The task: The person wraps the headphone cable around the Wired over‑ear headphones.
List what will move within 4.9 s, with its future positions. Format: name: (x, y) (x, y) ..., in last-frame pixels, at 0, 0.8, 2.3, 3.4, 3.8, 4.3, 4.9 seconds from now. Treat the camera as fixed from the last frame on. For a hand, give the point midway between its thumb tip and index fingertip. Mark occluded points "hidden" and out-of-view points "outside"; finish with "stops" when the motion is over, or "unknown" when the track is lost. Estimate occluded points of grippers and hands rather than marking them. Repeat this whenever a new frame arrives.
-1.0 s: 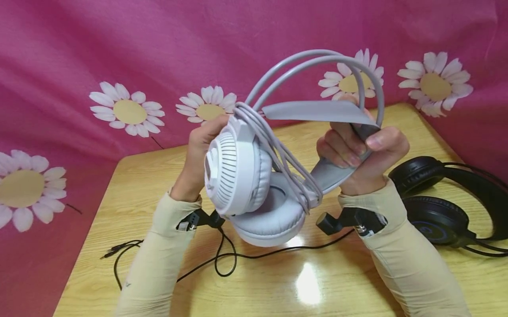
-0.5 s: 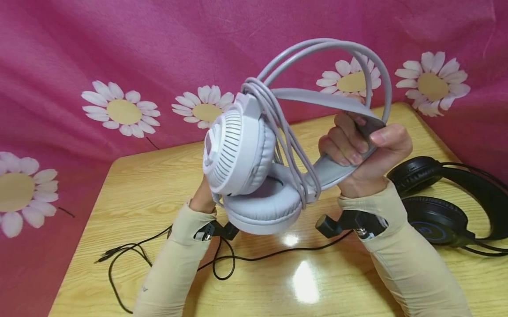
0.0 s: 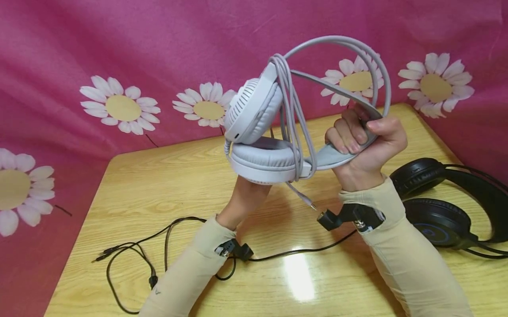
white wired over-ear headphones: (295, 119) (301, 113) (279, 132) (262, 159) (257, 159) (238, 154) (227, 154)
left hand: (279, 166) (300, 186) (272, 162) (250, 164) (246, 164) (232, 160) (226, 157)
right hand: (365, 123) (354, 127) (323, 135) (285, 136) (277, 129) (268, 142) (256, 151)

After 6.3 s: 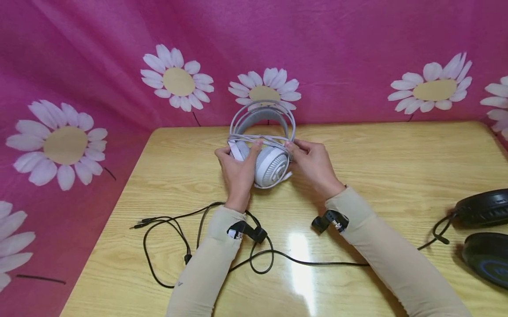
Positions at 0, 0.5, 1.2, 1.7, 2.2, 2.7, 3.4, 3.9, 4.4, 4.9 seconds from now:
left hand: (250, 144) (250, 146) (249, 144) (246, 144) (239, 139) (234, 135) (256, 136) (285, 147) (339, 156) (393, 162)
right hand: (289, 142) (291, 144) (294, 146) (301, 146) (305, 141) (304, 136) (350, 143) (379, 155) (415, 152) (444, 148)

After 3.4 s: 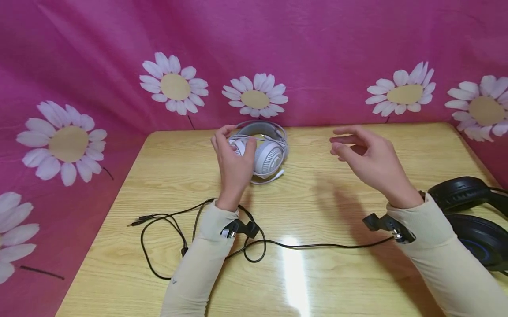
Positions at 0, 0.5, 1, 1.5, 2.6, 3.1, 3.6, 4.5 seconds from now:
black wired over-ear headphones: (477, 218) (477, 218) (477, 218) (477, 218) (477, 218) hidden hidden (461, 198)
left hand: (248, 134) (275, 144) (323, 152) (371, 157) unknown
right hand: (331, 139) (356, 148) (385, 145) (407, 140) (435, 135) (444, 132) (448, 130) (479, 148)

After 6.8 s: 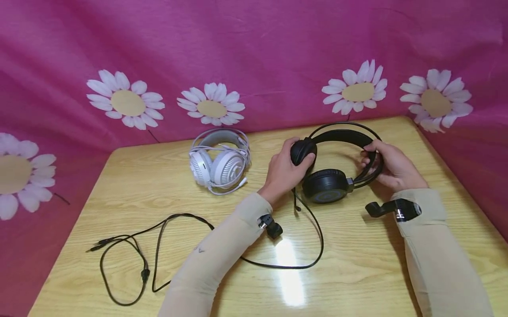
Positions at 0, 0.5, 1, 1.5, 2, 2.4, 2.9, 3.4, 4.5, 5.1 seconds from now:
black wired over-ear headphones: (335, 164) (324, 164) (312, 164) (295, 160) (274, 155) (269, 156) (269, 155) (271, 152) (318, 118) (357, 100)
left hand: (308, 146) (294, 150) (281, 154) (265, 154) (241, 145) (234, 143) (232, 143) (233, 143) (247, 146) (281, 172)
right hand: (361, 147) (351, 141) (343, 142) (333, 140) (311, 134) (302, 142) (311, 144) (310, 146) (379, 126) (422, 119)

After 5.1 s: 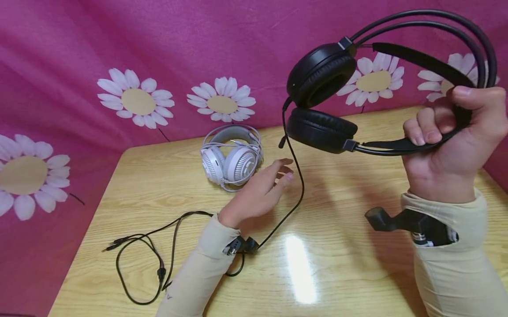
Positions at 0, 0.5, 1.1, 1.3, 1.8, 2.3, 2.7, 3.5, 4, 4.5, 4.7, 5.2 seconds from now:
black wired over-ear headphones: (377, 90) (400, 77) (420, 68) (415, 70) (395, 79) (374, 93) (351, 102) (315, 118) (294, 136) (302, 130) (310, 124) (327, 112)
left hand: (295, 168) (307, 196) (300, 177) (301, 176) (296, 170) (291, 172) (304, 183) (320, 186) (303, 174) (310, 184) (321, 191) (318, 190)
right hand: (451, 108) (493, 99) outside outside (496, 109) (464, 104) (435, 111) (387, 130) (369, 144) (365, 149) (373, 147) (382, 136)

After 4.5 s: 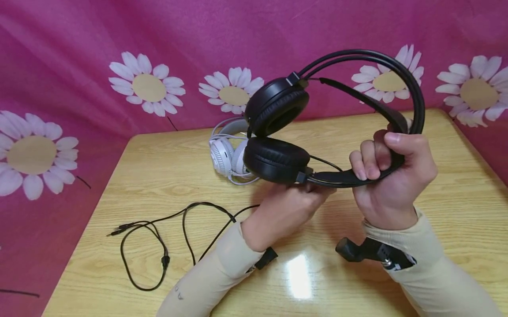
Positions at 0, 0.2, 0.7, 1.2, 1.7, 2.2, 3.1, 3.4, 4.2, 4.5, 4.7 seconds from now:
black wired over-ear headphones: (319, 125) (328, 119) (348, 107) (344, 111) (343, 113) (350, 111) (373, 100) (377, 98) (403, 87) (403, 88) (395, 92)
left hand: (323, 182) (334, 189) (333, 188) (319, 184) (309, 186) (304, 185) (286, 174) (280, 174) (268, 169) (265, 162) (260, 155)
right hand: (388, 148) (397, 146) (407, 134) (401, 130) (393, 130) (399, 131) (417, 120) (424, 116) (456, 101) (452, 105) (442, 109)

